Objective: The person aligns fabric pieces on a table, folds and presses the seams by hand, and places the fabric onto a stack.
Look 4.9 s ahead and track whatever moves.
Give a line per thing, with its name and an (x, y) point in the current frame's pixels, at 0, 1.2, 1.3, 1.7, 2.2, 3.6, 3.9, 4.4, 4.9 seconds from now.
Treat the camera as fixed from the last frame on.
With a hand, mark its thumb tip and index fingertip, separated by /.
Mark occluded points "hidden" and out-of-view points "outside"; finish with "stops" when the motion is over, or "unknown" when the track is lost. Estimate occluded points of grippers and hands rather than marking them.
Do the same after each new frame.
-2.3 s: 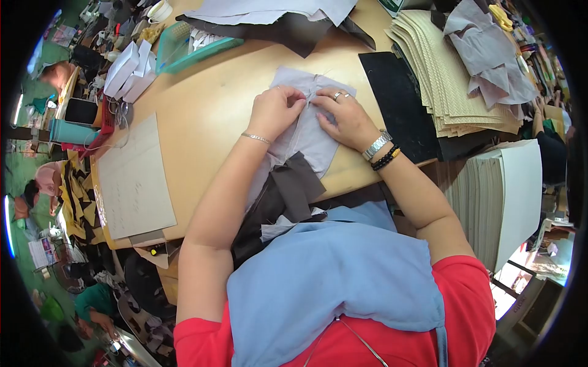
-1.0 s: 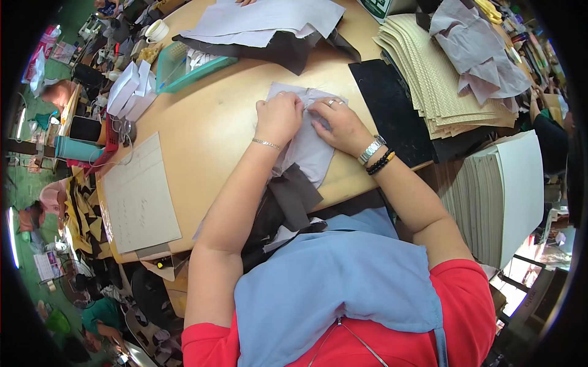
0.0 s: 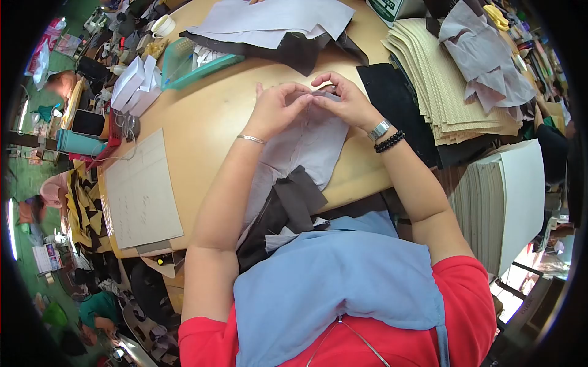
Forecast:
left hand: (306, 97)/(301, 88) (309, 108)/(307, 104) (307, 109)/(305, 106) (302, 108)/(301, 105) (305, 104)/(295, 87) (307, 98)/(303, 82) (292, 96)/(294, 82) (292, 112)/(298, 102) (289, 123)/(302, 117)
right hand: (314, 101)/(312, 87) (318, 102)/(327, 100) (318, 105)/(326, 103) (313, 105)/(321, 102) (319, 99)/(318, 87) (313, 96)/(312, 91) (326, 94)/(325, 77) (316, 111)/(310, 107) (317, 112)/(310, 109)

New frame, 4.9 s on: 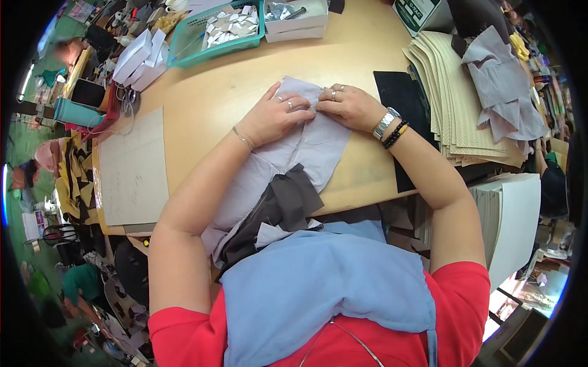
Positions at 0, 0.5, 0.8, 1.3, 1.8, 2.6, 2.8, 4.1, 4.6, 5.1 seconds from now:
lavender and dark brown sewn fabric: (287, 167) (285, 168) (284, 170) (284, 171) (280, 181) (282, 182) (283, 179) (322, 184) (318, 185) (298, 202)
left hand: (296, 119)/(310, 115) (294, 123)/(309, 118) (296, 125)/(310, 118) (282, 145)/(298, 140) (272, 171)/(285, 169) (271, 173)/(286, 173) (274, 172)/(290, 166) (306, 190)/(314, 184) (326, 142)/(327, 127) (325, 180)/(337, 173)
right hand: (327, 112)/(321, 108) (329, 115)/(319, 108) (328, 115)/(318, 106) (326, 115)/(317, 106) (324, 132)/(312, 120) (322, 119)/(322, 93) (326, 104)/(331, 76) (378, 160)/(372, 158) (364, 192)/(364, 173) (342, 195)/(335, 193)

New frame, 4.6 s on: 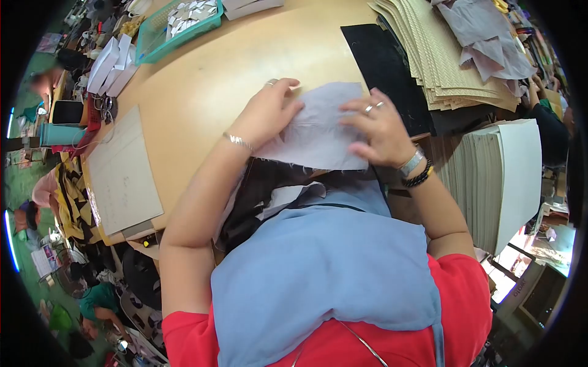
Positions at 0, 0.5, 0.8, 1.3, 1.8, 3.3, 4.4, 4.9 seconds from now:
lavender and dark brown sewn fabric: (299, 147) (275, 163) (261, 143) (263, 134) (259, 135) (257, 145) (274, 142) (270, 148)
left hand: (300, 101)/(299, 86) (300, 135)/(315, 130) (246, 96)/(246, 84) (257, 100)/(243, 99) (255, 101)/(241, 104) (252, 107)/(234, 109) (253, 149)/(262, 141) (253, 149)/(260, 135)
right hand: (349, 146)/(346, 126) (320, 147)/(311, 144) (328, 130)/(316, 126) (302, 138)/(282, 133) (298, 135)/(281, 131) (293, 137)/(273, 131) (306, 125)/(301, 75) (305, 93)/(316, 47)

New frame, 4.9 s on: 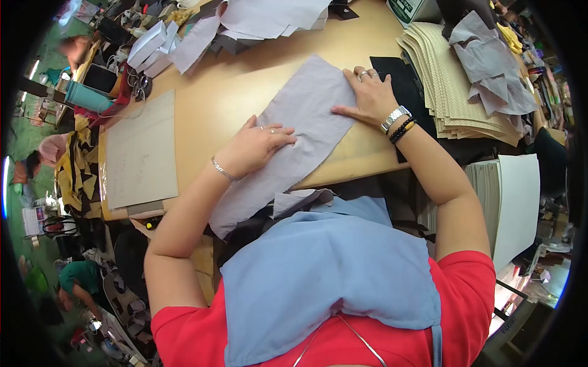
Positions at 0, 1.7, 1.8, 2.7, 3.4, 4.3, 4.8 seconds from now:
lavender and dark brown sewn fabric: (296, 151) (249, 122) (248, 121) (235, 111) (267, 104) (263, 115) (255, 132)
left hand: (281, 149)/(289, 138) (187, 143)/(170, 136) unknown
right hand: (334, 109)/(348, 71) outside unknown

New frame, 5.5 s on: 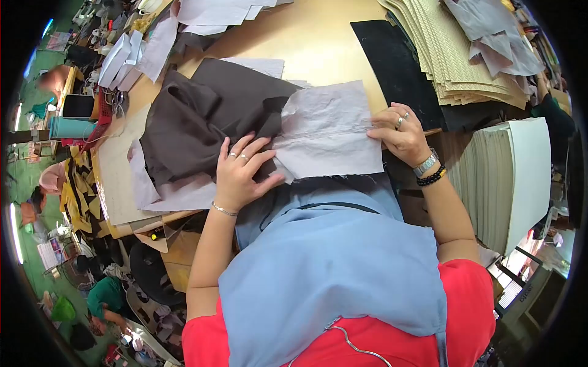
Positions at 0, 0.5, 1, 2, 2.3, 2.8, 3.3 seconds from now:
lavender and dark brown sewn fabric: (257, 127) (244, 121) (246, 122) (216, 132) (223, 128) (437, 15) outside
left hand: (282, 177)/(271, 155) (260, 138)/(265, 143) (251, 129)/(261, 137) (246, 147)/(250, 125) (240, 149)/(238, 122) (215, 145)/(211, 126) (260, 135)/(260, 129)
right hand: (380, 131)/(374, 133) (343, 73)/(343, 60) (337, 77)/(336, 64) (279, 116)/(271, 104) (286, 177)/(261, 125) unknown

